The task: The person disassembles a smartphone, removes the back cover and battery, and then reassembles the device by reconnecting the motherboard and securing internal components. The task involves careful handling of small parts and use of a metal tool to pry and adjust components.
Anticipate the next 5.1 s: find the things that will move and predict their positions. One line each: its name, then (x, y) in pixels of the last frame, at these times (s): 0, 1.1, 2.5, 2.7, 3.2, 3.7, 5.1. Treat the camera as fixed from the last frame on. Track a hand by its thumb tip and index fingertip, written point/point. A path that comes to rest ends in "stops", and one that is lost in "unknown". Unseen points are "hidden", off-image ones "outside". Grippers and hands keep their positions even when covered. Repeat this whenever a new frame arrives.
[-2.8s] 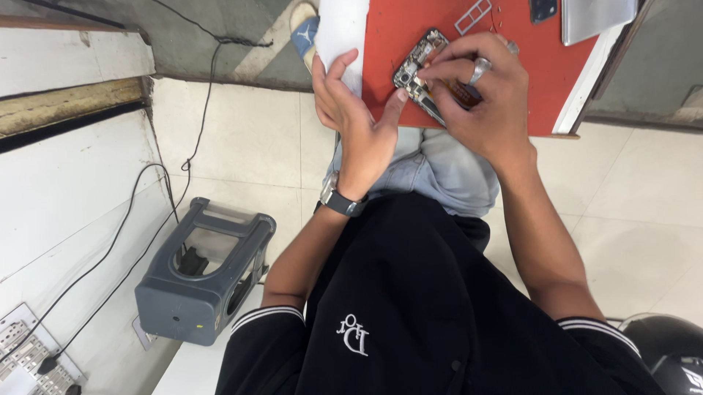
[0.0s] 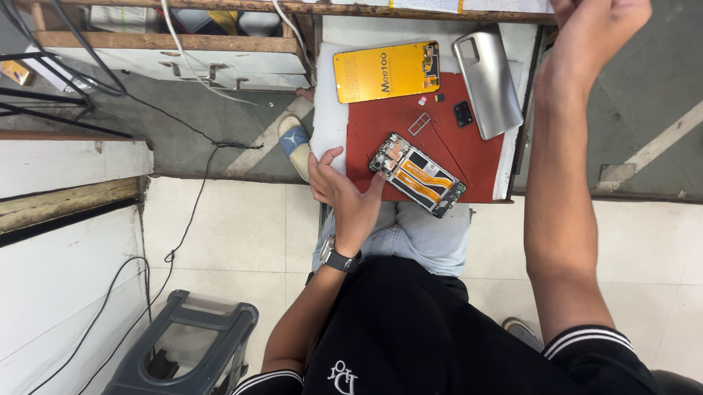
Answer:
gray plastic phone midframe: hidden (408, 162) (403, 164) (402, 163) (403, 164) (402, 163) (501, 143)
left hand: (383, 172)/(337, 145) (378, 168)/(327, 139) (373, 154)/(325, 132) (373, 156)/(325, 135) (372, 161)/(327, 140) (374, 155)/(324, 133) (367, 110)/(337, 82)
right hand: outside (471, 186)/(477, 175) (410, 197)/(425, 157) (408, 194)/(430, 156) (408, 194)/(432, 151) (394, 190)/(387, 168) (480, 170)/(507, 138)

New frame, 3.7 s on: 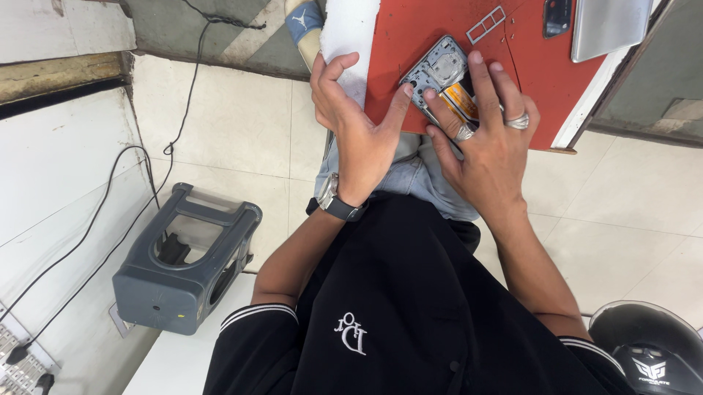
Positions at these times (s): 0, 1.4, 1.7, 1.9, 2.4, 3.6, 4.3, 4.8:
open phone chassis with orange flex cables: (455, 104) (471, 97) (471, 97) (471, 97) (471, 97) (464, 104) (451, 134) (454, 151)
phone motherboard with copper shield: (449, 72) (449, 72) (449, 72) (449, 72) (449, 72) (442, 76) (460, 90) (479, 115)
gray plastic phone midframe: (453, 95) (602, 82) (593, 88) (595, 87) (606, 72) (654, 29) stops
left hand: (414, 79)/(350, 37) (418, 5)/outside unknown
right hand: (429, 128)/(426, 98) (549, 116)/(610, 76) (541, 121)/(595, 86) (544, 118)/(598, 85) (551, 102)/(607, 71) (465, 135)/(511, 75) (464, 151)/(531, 94) (487, 131)/(525, 99)

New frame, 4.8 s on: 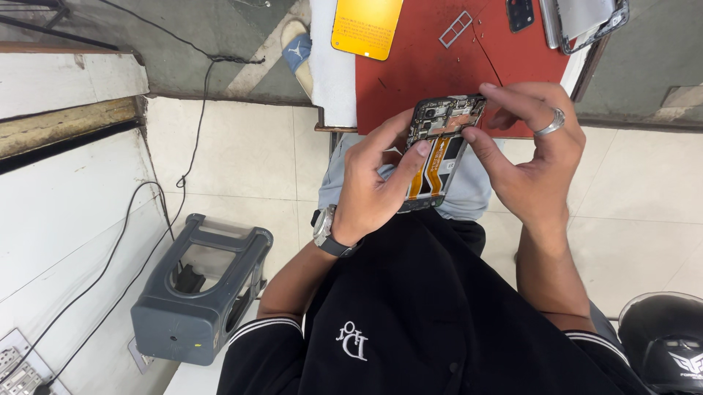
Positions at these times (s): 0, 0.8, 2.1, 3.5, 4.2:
open phone chassis with orange flex cables: (437, 154) (438, 169) (429, 165) (430, 186) (427, 180)
phone motherboard with copper shield: (448, 116) (446, 129) (485, 113) (448, 149) (442, 137)
left hand: (426, 146)/(421, 108) (439, 152)/(445, 128) (411, 142)/(415, 121) (437, 169)/(412, 138) (431, 157)/(415, 125)
right hand: (461, 131)/(487, 97) (455, 147)/(453, 111) (491, 121)/(518, 102) (464, 141)/(469, 128) (459, 133)/(473, 123)

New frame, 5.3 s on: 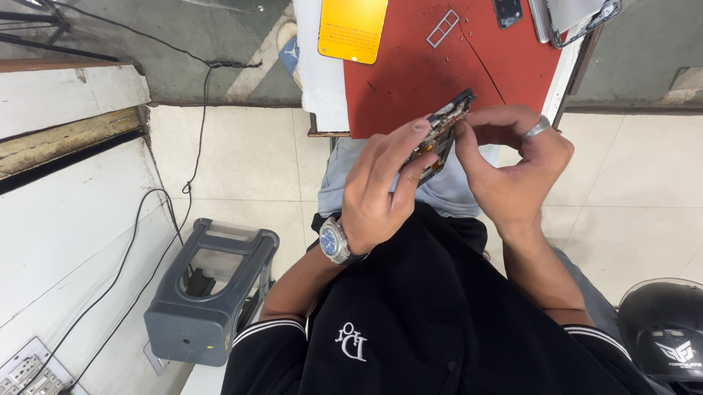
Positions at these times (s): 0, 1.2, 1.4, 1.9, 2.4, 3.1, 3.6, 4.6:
open phone chassis with orange flex cables: (439, 140) (445, 135) (452, 137) (440, 147) (430, 165) (427, 175) (429, 174) (447, 182)
phone motherboard with copper shield: (450, 118) (461, 126) (466, 129) (454, 132) (434, 128) (435, 135) (435, 136) (458, 156)
left hand: (426, 154)/(416, 124) (434, 160)/(427, 139) (437, 163)/(433, 143) (429, 160)/(422, 134) (420, 161)/(403, 106) (411, 153)/(406, 107) (415, 156)/(409, 111) (425, 171)/(424, 142)
right hand: (461, 122)/(474, 125) (461, 129)/(474, 124) (466, 129)/(475, 123) (475, 132)/(481, 129) (462, 132)/(480, 99) (477, 132)/(475, 114) (474, 135)/(479, 123) (473, 161)/(474, 151)

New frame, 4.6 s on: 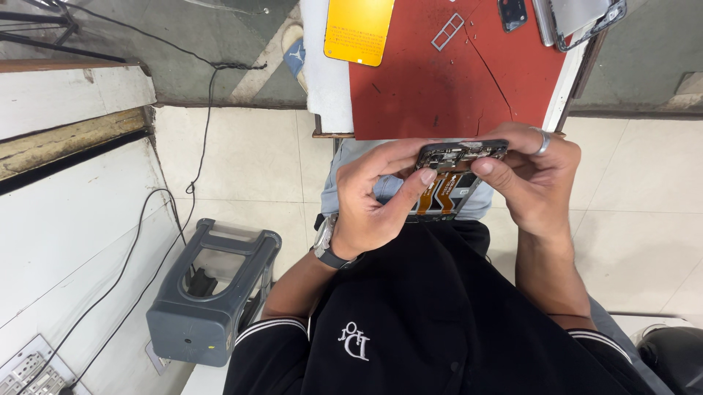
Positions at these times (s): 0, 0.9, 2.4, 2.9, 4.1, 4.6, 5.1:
open phone chassis with orange flex cables: (450, 182) (430, 185) (438, 159) (438, 159) (456, 186) stops
phone motherboard with copper shield: (461, 157) (431, 144) (438, 122) (439, 122) (459, 144) (461, 150) (458, 151)
left hand: (429, 171)/(428, 143) (416, 148)/(418, 133) (415, 125)/(429, 107) (413, 124)/(422, 109) (438, 167)/(436, 111) (443, 172)/(440, 121) (441, 173)/(438, 125)
right hand: (477, 161)/(478, 152) (453, 138)/(437, 130) (464, 112)/(447, 106) (464, 110)/(447, 105) (466, 166)/(488, 95) (467, 170)/(491, 101) (464, 171)/(490, 103)

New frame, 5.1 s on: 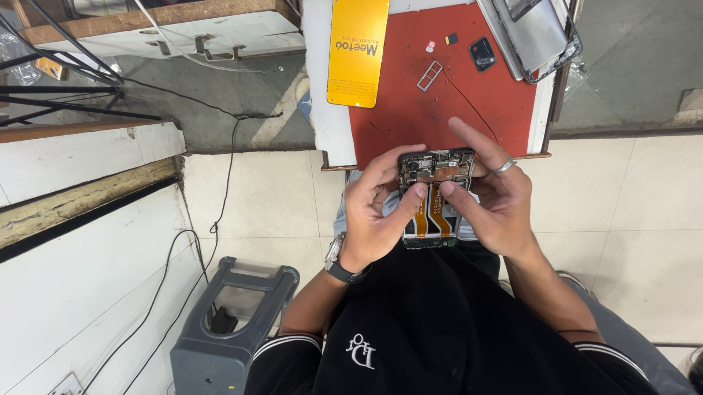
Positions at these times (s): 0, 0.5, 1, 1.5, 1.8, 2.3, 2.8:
open phone chassis with orange flex cables: (434, 199) (430, 195) (436, 190) (435, 192) (440, 191) (433, 198) (420, 195)
phone motherboard with copper shield: (436, 167) (431, 164) (435, 167) (434, 165) (441, 173) (431, 167) (407, 151)
left hand: (423, 187)/(416, 145) (421, 184)/(413, 146) (425, 188)/(415, 151) (423, 188)/(412, 148) (429, 192)/(419, 155) (418, 188)/(397, 148) (396, 177)/(366, 136)
right hand: (444, 185)/(460, 124) (440, 185)/(454, 124) (444, 183)/(450, 142) (443, 188)/(449, 137) (443, 187)/(453, 147) (440, 191)/(446, 139) (466, 220)/(449, 160)

